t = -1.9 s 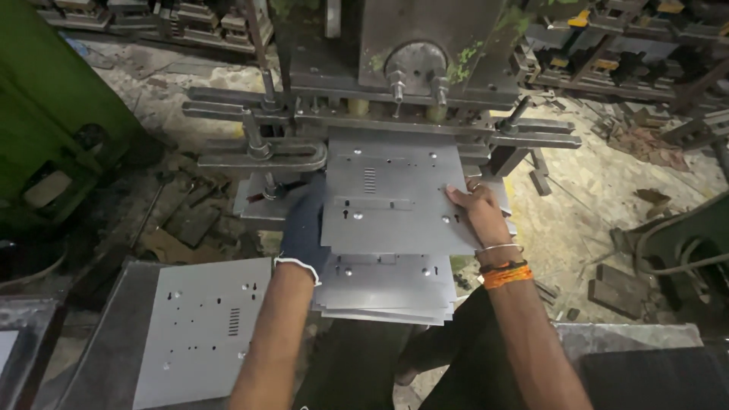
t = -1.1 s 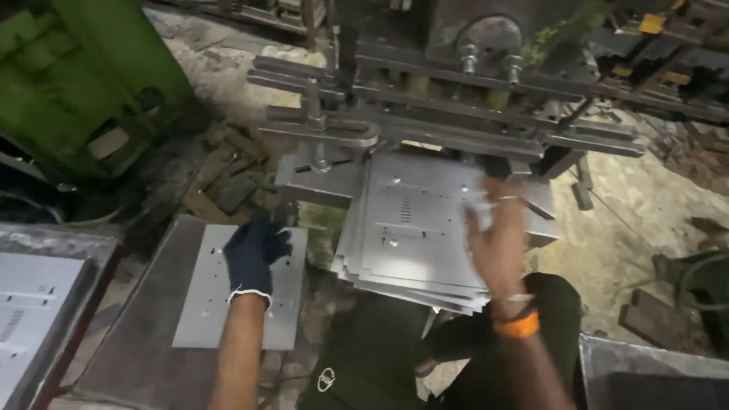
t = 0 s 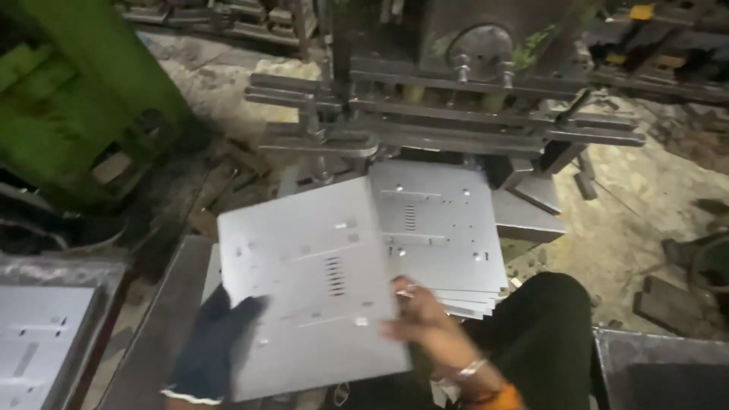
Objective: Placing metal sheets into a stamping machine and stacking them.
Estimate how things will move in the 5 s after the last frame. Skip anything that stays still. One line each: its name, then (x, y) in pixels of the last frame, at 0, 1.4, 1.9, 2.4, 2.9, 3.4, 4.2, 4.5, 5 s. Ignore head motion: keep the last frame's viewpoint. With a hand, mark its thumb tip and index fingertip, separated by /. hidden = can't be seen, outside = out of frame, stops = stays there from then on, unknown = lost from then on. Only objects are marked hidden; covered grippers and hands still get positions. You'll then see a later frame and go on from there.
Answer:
perforated metal sheet: (310, 287) (453, 178) (445, 236) (472, 211) (461, 175) (450, 176) (466, 258) stops
left hand: (260, 296)/(263, 280) (399, 164)/(399, 161) (406, 196)/(432, 190) (428, 205)/(433, 192) (401, 148)/(406, 142) (355, 173)/(367, 172) (248, 252)/(256, 251) (229, 309)/(214, 334) (216, 308)/(221, 322)
right hand: (384, 330)/(384, 300) (500, 174)/(512, 170) (459, 215)/(447, 160) (506, 202)/(537, 186) (506, 164)/(502, 181) (498, 167)/(499, 180) (366, 276)/(354, 256) (291, 337)/(291, 333) (299, 330)/(300, 316)

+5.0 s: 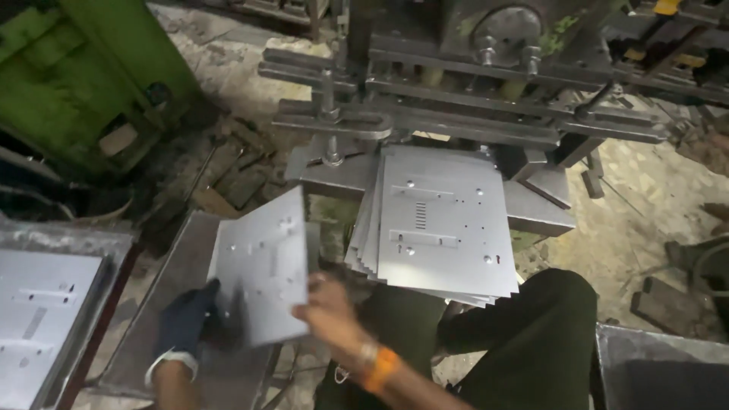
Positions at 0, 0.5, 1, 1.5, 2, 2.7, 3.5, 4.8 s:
perforated metal sheet: (262, 271) (461, 190) (463, 162) (461, 166) (445, 227) (477, 172) (460, 168) (474, 229)
left hand: (211, 286)/(215, 299) (407, 194)/(406, 176) (411, 158)/(412, 154) (408, 158)/(408, 149) (417, 196)/(442, 189) (438, 151)/(445, 139) (369, 155)/(381, 155) (228, 272)/(213, 294)
right hand: (294, 310)/(295, 296) (522, 217)/(527, 207) (519, 177)/(510, 166) (511, 184)/(517, 175) (459, 195)/(450, 149) (527, 174)/(521, 192) (513, 159)/(508, 156) (276, 306)/(279, 291)

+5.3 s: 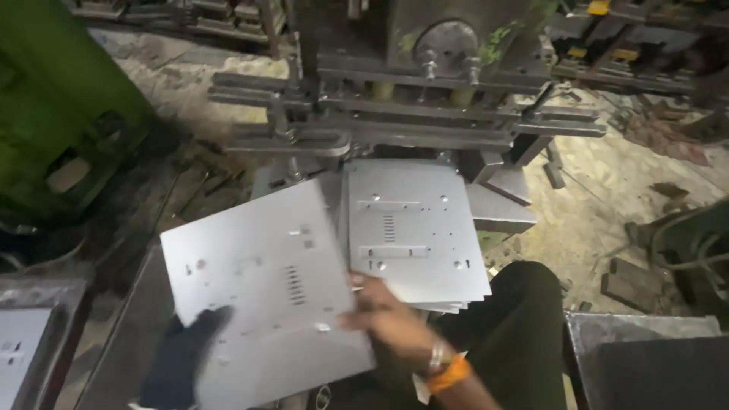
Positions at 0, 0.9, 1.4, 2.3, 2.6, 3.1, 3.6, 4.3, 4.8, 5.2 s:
perforated metal sheet: (269, 296) (432, 175) (426, 182) (438, 169) (434, 169) (433, 171) (424, 237) stops
perforated metal sheet: hidden (238, 303) (238, 303) (238, 303) (238, 303) (238, 303) (238, 303) (235, 315) (231, 299) (425, 217)
left hand: (223, 297)/(235, 291) (379, 165)/(378, 159) (367, 167)/(382, 166) (388, 196)/(388, 176) (377, 197)/(379, 180) (336, 178)/(355, 165) (319, 210)/(321, 206) (199, 315)/(182, 343) (188, 311)/(183, 329) (373, 228)/(376, 203)
right hand: (342, 317)/(333, 287) (475, 173)/(470, 172) (457, 175)/(475, 165) (480, 174)/(483, 182) (478, 167)/(473, 174) (477, 170)/(475, 179) (473, 198)/(487, 177) (258, 346)/(260, 347) (269, 332)/(267, 317) (484, 214)/(482, 206)

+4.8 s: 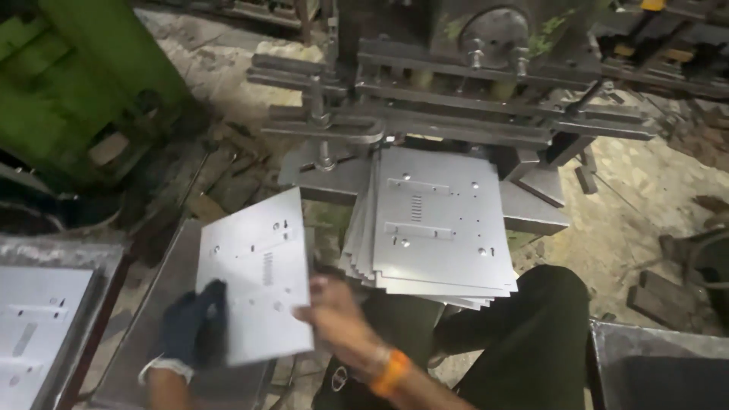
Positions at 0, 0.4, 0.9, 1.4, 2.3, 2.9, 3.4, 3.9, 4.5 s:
perforated metal sheet: (256, 277) (455, 209) (455, 166) (455, 167) (466, 215) (456, 170) (455, 168) (454, 262) (454, 262)
left hand: (215, 285)/(209, 302) (405, 216)/(406, 193) (403, 151)/(405, 148) (403, 150)/(403, 147) (433, 217)/(443, 197) (401, 153)/(402, 152) (382, 148)/(393, 143) (334, 178)/(340, 179) (222, 287)/(202, 306)
right hand: (295, 311)/(293, 297) (515, 210)/(512, 203) (508, 158)/(507, 176) (508, 159)/(506, 162) (481, 202)/(490, 172) (511, 164)/(514, 175) (508, 164)/(501, 161) (494, 187)/(515, 164) (280, 320)/(289, 315)

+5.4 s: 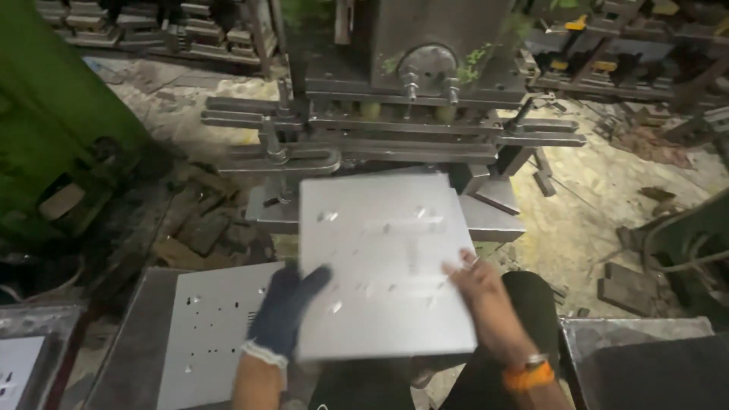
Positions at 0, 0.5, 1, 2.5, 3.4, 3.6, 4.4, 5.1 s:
perforated metal sheet: (383, 266) (419, 199) (417, 199) (425, 203) (422, 225) (421, 275) stops
perforated metal sheet: (219, 333) (219, 333) (219, 333) (219, 333) (219, 333) (219, 333) (221, 323) (427, 211)
left hand: (328, 271)/(334, 264) (365, 190)/(367, 183) (362, 188)/(364, 185) (366, 200)/(370, 196) (348, 236)/(346, 230) (274, 261)/(269, 255) (196, 336)/(185, 349) (376, 214)/(378, 198)
right hand: (450, 270)/(458, 274) (474, 197)/(468, 198) (468, 197)/(466, 194) (473, 200)/(468, 195) (475, 228)/(489, 206) (390, 251)/(389, 230) (243, 358)/(249, 341) (480, 208)/(473, 203)

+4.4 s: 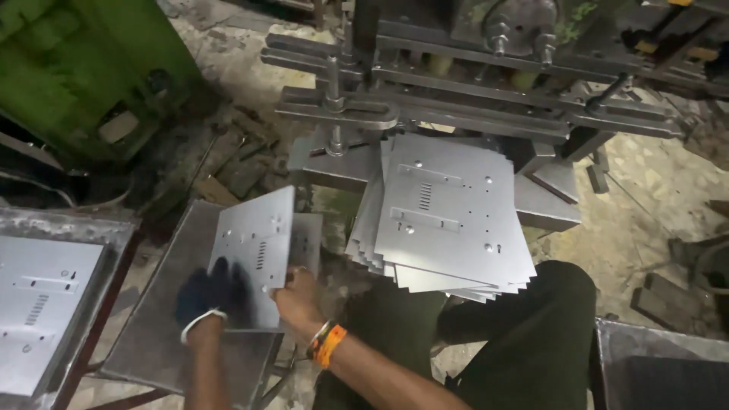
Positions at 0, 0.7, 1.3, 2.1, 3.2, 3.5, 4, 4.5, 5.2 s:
perforated metal sheet: (253, 257) (473, 169) (462, 160) (450, 200) (462, 160) (464, 163) (460, 183) (461, 215) (461, 215)
perforated metal sheet: (301, 245) (301, 245) (301, 245) (301, 245) (301, 245) (301, 245) (301, 245) (268, 277) (273, 258)
left hand: (229, 266)/(218, 277) (422, 164)/(424, 150) (412, 145)/(415, 140) (409, 163)/(439, 160) (415, 136)/(415, 135) (401, 137)/(406, 136) (373, 160)/(379, 159) (246, 248)/(219, 254) (224, 264)/(209, 279)
right hand: (273, 292)/(278, 277) (532, 172)/(523, 167) (519, 159)/(520, 181) (489, 179)/(491, 137) (534, 158)/(533, 162) (532, 162)/(529, 161) (528, 187)/(527, 178) (288, 290)/(291, 279) (303, 293)/(305, 280)

